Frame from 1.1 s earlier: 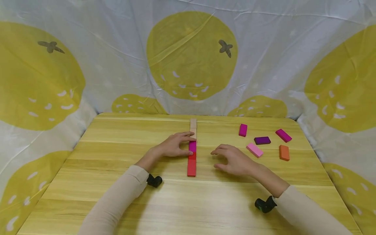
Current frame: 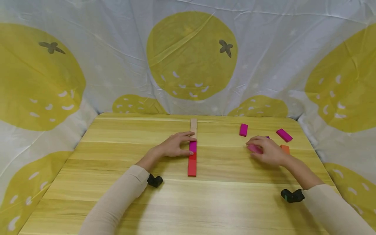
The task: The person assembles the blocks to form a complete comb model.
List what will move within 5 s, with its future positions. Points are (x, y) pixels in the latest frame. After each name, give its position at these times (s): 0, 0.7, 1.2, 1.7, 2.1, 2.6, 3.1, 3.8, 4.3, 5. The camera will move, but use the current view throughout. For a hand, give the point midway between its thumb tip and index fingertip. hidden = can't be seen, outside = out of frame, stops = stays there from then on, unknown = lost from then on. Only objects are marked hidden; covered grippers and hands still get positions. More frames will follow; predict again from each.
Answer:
light pink block: (254, 149) (250, 153) (238, 156) (226, 163) (215, 170) (204, 179) (195, 190) (193, 187) stops
right hand: (245, 150) (243, 153) (232, 157) (219, 164) (208, 172) (198, 183) (188, 192) (191, 189) (189, 188) (192, 184)

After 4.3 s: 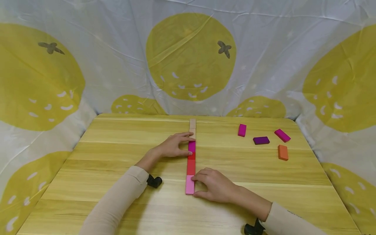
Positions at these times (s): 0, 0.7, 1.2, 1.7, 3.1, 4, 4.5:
magenta block: (242, 130) (242, 130) (242, 130) (242, 130) (242, 130) (215, 124) (205, 123)
right hand: (188, 188) (191, 184) (212, 155) (232, 131) (238, 130) (211, 124) (201, 122)

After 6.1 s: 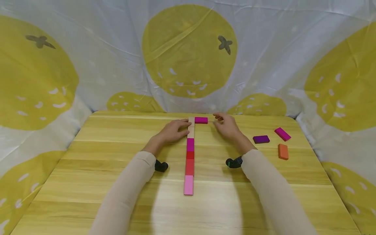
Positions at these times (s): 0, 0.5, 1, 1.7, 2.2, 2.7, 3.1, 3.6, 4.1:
dark purple block: (261, 139) (261, 139) (261, 139) (262, 139) (262, 139) (260, 138) (253, 135) (241, 132) (230, 131)
right hand: (209, 118) (224, 119) (237, 124) (254, 137) (256, 140) (255, 140) (247, 137) (236, 133) (225, 131)

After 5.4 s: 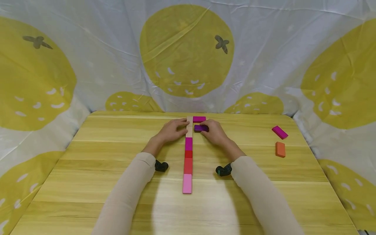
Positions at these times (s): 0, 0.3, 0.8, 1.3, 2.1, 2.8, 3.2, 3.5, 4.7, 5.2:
right hand: (196, 128) (196, 127) (201, 128) (201, 127) (212, 128) (229, 129) (246, 132) (259, 134) (274, 153) (269, 151)

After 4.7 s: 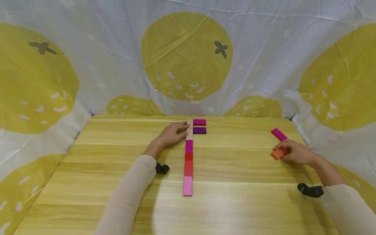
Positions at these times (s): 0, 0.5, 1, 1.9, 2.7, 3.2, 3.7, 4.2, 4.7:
orange block: (279, 153) (274, 150) (257, 144) (230, 142) (211, 140) (204, 140) (200, 140) stops
left hand: (185, 129) (185, 129) (185, 129) (184, 129) (186, 140) stops
right hand: (273, 155) (268, 153) (252, 147) (225, 144) (206, 142) (198, 142) (195, 141) (196, 141) (199, 140)

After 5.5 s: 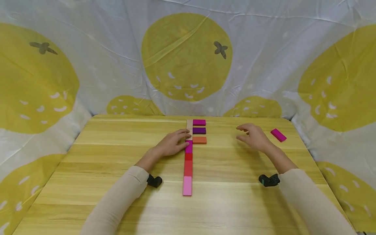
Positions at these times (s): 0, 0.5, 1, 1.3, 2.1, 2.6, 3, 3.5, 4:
magenta block: (278, 135) (278, 135) (278, 135) (279, 134) (278, 135) (272, 136) (264, 134) (248, 139) (234, 141)
right hand: (233, 134) (252, 132) (265, 131) (271, 133) (276, 136) (271, 137) (262, 136) (247, 140) (233, 143)

